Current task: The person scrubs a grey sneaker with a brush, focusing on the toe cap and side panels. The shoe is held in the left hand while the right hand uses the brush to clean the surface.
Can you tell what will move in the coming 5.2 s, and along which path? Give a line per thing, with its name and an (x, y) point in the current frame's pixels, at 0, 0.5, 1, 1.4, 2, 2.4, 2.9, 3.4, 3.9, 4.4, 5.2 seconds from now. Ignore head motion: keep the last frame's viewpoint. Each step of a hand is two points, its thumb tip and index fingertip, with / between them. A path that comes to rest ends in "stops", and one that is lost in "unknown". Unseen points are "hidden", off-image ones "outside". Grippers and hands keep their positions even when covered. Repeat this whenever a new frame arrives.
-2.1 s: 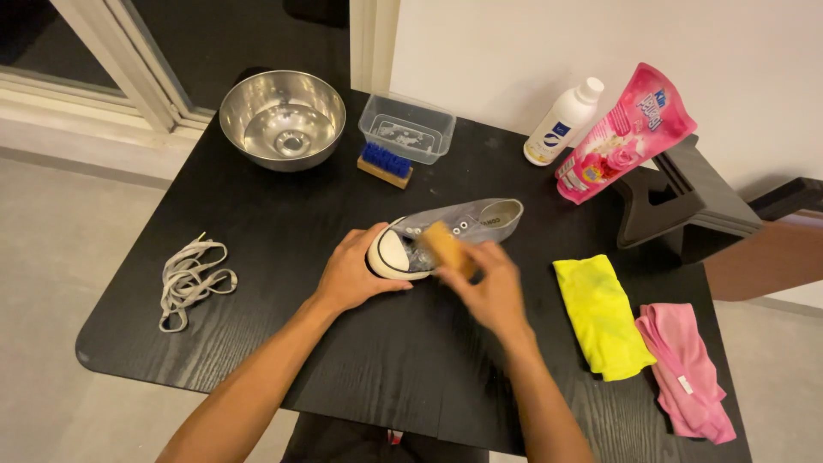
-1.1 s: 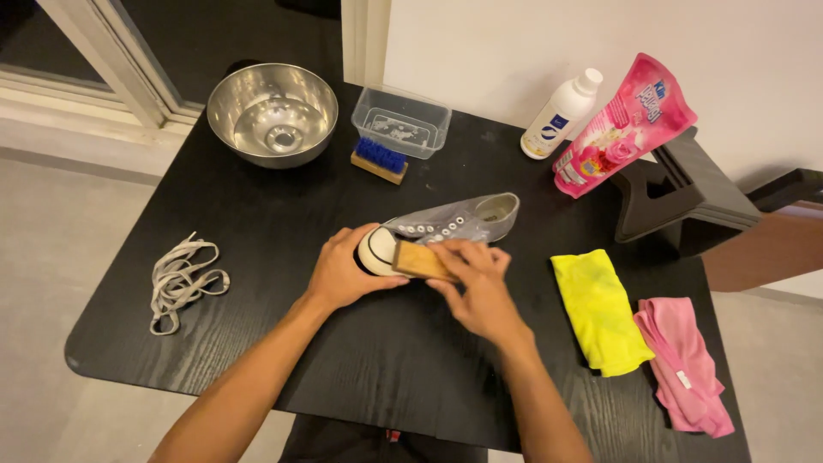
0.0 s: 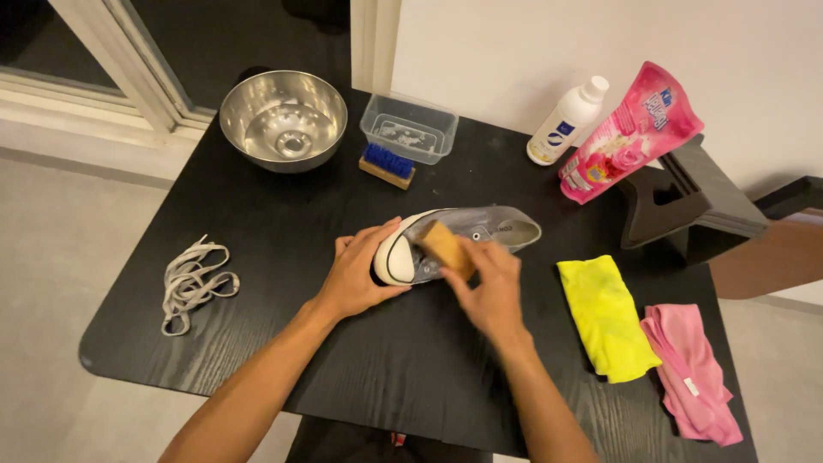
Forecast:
wooden brush with brown bristles: (445, 248) (479, 241) (488, 236) (460, 242) (443, 248) (510, 229) (515, 232) (510, 236) (509, 235) (485, 240) (457, 241)
right hand: (441, 274)/(459, 242) (472, 263)/(492, 234) (482, 258)/(500, 229) (459, 260)/(469, 233) (440, 270)/(460, 238) (498, 249)/(524, 231) (503, 249)/(529, 229) (500, 255)/(525, 234) (496, 255)/(520, 235) (477, 261)/(497, 237) (448, 264)/(468, 243)

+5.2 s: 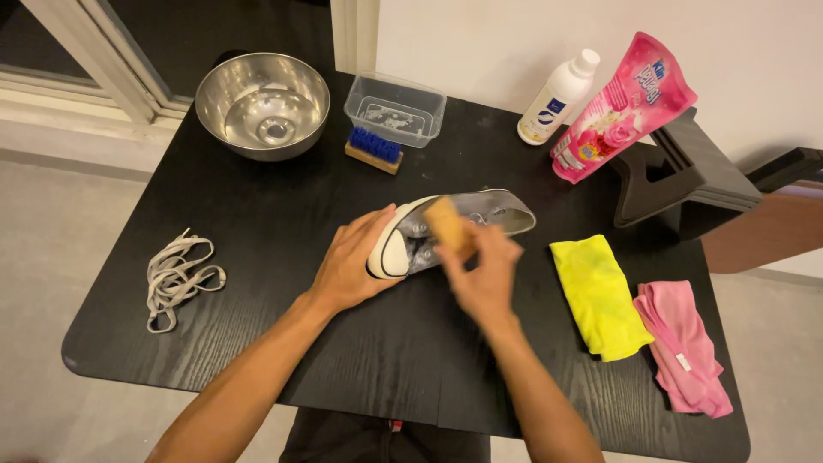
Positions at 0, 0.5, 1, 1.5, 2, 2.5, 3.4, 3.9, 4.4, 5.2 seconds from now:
wooden brush with brown bristles: (447, 228) (545, 206) (546, 206) (519, 215) (528, 207) (515, 210) (509, 207) (470, 215) (448, 229) (538, 207)
left hand: (405, 277)/(393, 211) (397, 278)/(380, 205) (394, 276)/(390, 210) (390, 274)/(393, 214) (395, 273)/(396, 217) (395, 274)/(393, 212) (394, 277)/(393, 212) (397, 278)/(392, 210) (399, 278)/(379, 207) (396, 266)/(370, 211)
right hand: (439, 251)/(459, 229) (529, 221)/(562, 204) (548, 220)/(565, 201) (529, 235)/(533, 199) (537, 229)/(543, 200) (525, 230)/(531, 197) (513, 229)/(525, 197) (469, 237)/(484, 206) (447, 254)/(458, 223) (534, 221)/(557, 200)

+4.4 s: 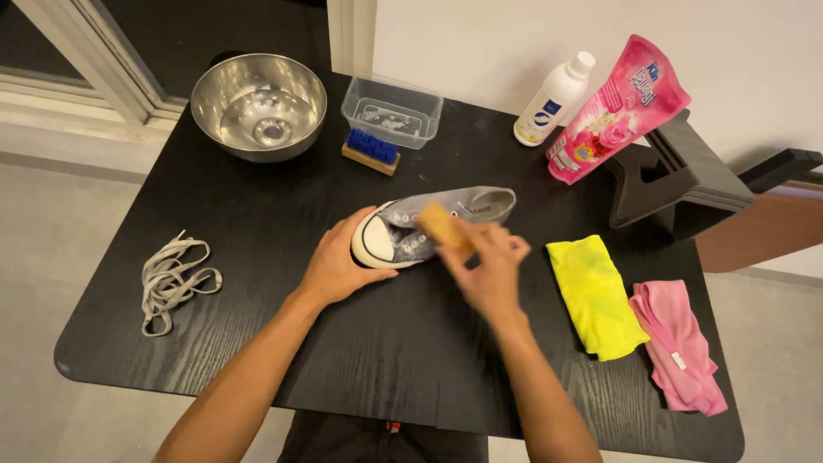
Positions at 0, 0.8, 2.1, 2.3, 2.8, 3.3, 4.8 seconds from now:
grey canvas sneaker with white toe cap: (431, 225) (429, 222) (429, 226) (428, 227) (429, 230) (435, 230) (411, 226)
wooden brush with brown bristles: (444, 229) (533, 206) (414, 253) (469, 229) (468, 230) (474, 223) (504, 219)
left hand: (395, 279)/(374, 207) (392, 267)/(365, 211) (397, 290)/(367, 230) (396, 287)/(366, 229) (395, 290)/(368, 199) (395, 289)/(374, 200) (373, 256)/(341, 187)
right hand: (442, 253)/(453, 223) (529, 220)/(552, 199) (406, 276)/(420, 241) (458, 246)/(477, 223) (457, 249)/(476, 226) (471, 247)/(485, 220) (508, 238)/(517, 198)

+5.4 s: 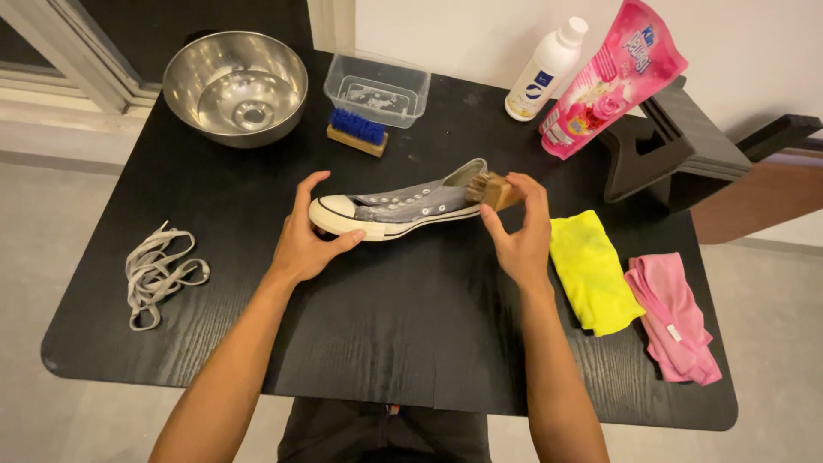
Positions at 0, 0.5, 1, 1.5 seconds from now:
wooden brush with brown bristles: (496, 192) (482, 200) (469, 203) (441, 217)
right hand: (481, 206)/(509, 178) (462, 220)/(490, 182) (445, 226)/(474, 189) (415, 242)/(443, 200)

